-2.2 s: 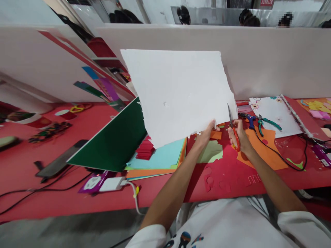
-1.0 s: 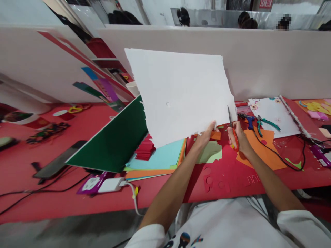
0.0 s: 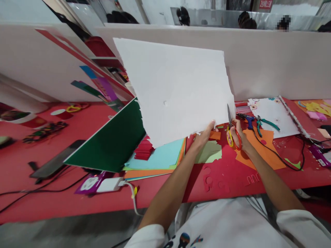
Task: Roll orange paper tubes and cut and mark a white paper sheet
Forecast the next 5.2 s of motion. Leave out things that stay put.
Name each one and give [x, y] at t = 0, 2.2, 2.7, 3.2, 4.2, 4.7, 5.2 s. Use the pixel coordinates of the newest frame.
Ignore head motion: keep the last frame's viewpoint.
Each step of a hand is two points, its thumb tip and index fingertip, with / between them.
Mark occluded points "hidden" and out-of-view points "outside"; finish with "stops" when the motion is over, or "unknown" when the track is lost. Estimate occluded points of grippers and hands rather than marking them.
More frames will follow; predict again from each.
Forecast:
large white sheet with ragged edges: [179, 91] [184, 91] [184, 92] [163, 98] [173, 99] [175, 100] [179, 100]
left hand: [214, 120]/[216, 132] [218, 122]/[218, 134] [217, 121]/[220, 133] [217, 122]/[220, 134] [222, 124]/[221, 137] stops

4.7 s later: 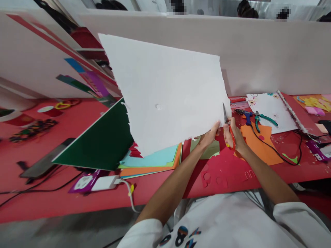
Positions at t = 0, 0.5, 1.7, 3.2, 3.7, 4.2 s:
large white sheet with ragged edges: [170, 94] [174, 94] [176, 96] [177, 96] [193, 93] [195, 94]
red and yellow handled scissors: [227, 125] [227, 126] [229, 127] [231, 123] [237, 119] [239, 119]
left hand: [219, 119]/[217, 134] [219, 119]/[218, 133] [222, 122]/[217, 136] [224, 122]/[220, 138] [216, 119]/[217, 122] [220, 121]/[221, 127]
right hand: [223, 123]/[224, 122] [226, 122]/[224, 122] [228, 119]/[226, 123] [227, 118]/[227, 122] [233, 115]/[233, 118] [236, 113]/[234, 118]

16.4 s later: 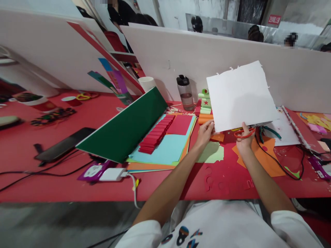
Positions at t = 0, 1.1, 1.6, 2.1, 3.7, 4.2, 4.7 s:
large white sheet with ragged edges: [241, 96] [235, 113] [221, 110] [206, 106] [193, 103] [196, 105] [196, 106]
red and yellow handled scissors: [251, 129] [274, 118] [274, 119] [238, 129] [232, 129] stops
left hand: [216, 122]/[218, 121] [184, 112]/[203, 113] unknown
right hand: [244, 120]/[248, 129] [263, 119]/[266, 116] [272, 112]/[267, 116] [234, 121]/[235, 126] [228, 127]/[230, 134] unknown

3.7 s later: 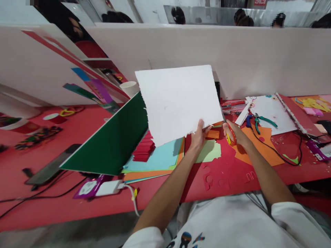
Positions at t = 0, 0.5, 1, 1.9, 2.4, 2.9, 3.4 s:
large white sheet with ragged edges: [181, 103] [184, 104] [185, 105] [186, 106] [191, 105] stops
left hand: [202, 118]/[201, 119] [201, 118]/[200, 119] [202, 118]/[201, 118] [205, 120]/[205, 120] [209, 121]/[208, 122] stops

